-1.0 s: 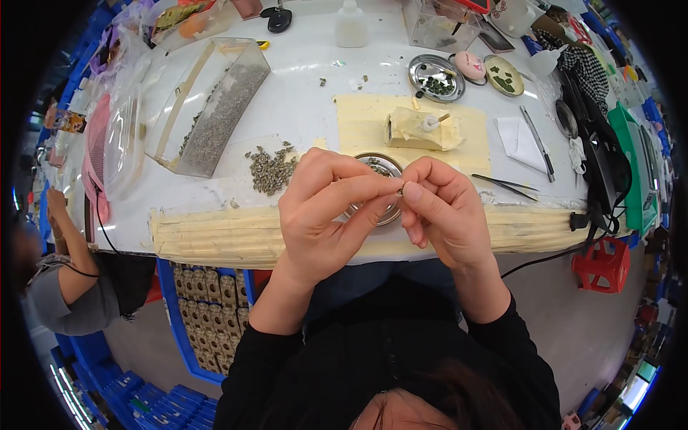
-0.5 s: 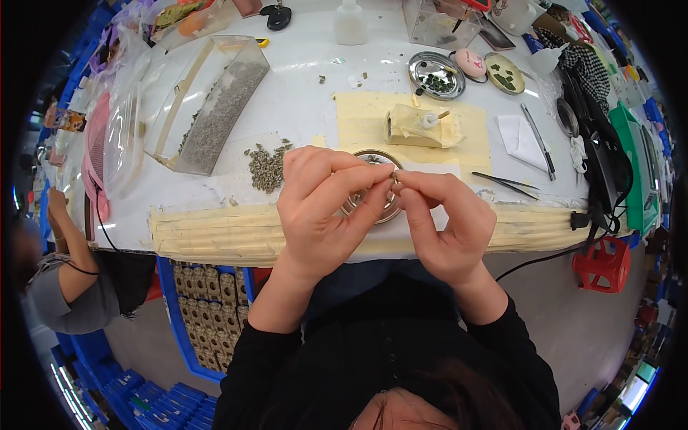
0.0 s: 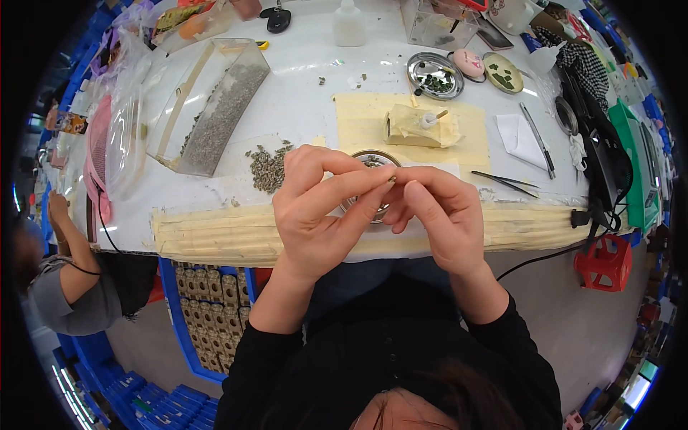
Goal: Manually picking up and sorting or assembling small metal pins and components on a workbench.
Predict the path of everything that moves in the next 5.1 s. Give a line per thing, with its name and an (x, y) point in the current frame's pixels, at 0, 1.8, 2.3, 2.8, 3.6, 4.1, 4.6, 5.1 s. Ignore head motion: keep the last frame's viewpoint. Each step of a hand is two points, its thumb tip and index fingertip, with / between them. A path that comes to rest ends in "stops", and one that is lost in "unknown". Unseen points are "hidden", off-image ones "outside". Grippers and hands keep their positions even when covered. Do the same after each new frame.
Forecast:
glue applicator needle with tan handle: (440, 115) (422, 167) (420, 167) (420, 167) (452, 202) (473, 114) (436, 110) (436, 110)
right hand: (401, 192)/(388, 173) (446, 158)/(434, 147) (443, 160)/(430, 149) (445, 160)/(435, 150) (466, 211)/(452, 182) (489, 110)/(490, 111) (445, 119)/(449, 109) (398, 172)/(403, 170)

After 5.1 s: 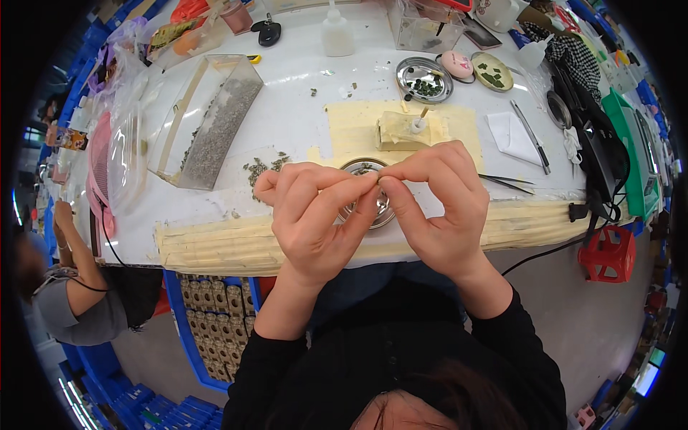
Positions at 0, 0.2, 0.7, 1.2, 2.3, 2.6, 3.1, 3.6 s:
glue applicator needle with tan handle: (423, 114) (423, 114) (423, 114) (423, 114) (423, 114) (423, 114) (421, 115) (414, 166)
right hand: (390, 178)/(394, 175) (384, 184)/(389, 181) (390, 204)/(386, 180) (411, 175)/(381, 178) (387, 227)/(384, 184) (451, 137)/(455, 121) (433, 115)/(436, 107) (438, 154)/(422, 148)

